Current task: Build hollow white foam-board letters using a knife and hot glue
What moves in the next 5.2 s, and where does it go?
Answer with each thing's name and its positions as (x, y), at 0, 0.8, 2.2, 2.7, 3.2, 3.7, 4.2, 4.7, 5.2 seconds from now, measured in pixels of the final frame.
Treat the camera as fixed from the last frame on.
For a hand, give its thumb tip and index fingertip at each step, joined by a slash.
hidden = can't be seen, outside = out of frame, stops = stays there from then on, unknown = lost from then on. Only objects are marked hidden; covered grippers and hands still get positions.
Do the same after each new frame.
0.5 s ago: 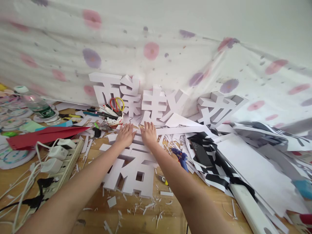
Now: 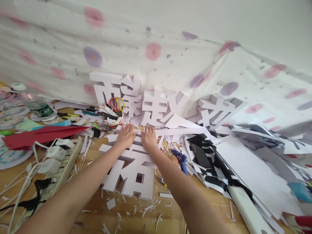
left hand: (136, 132)/(132, 125) (141, 127)/(139, 122) (105, 146)/(105, 150) unknown
right hand: (142, 131)/(145, 126) (146, 130)/(146, 126) (157, 170)/(156, 156) (156, 162)/(154, 159) (165, 162)/(163, 161) (160, 167)/(162, 162) (182, 165)/(188, 164) unknown

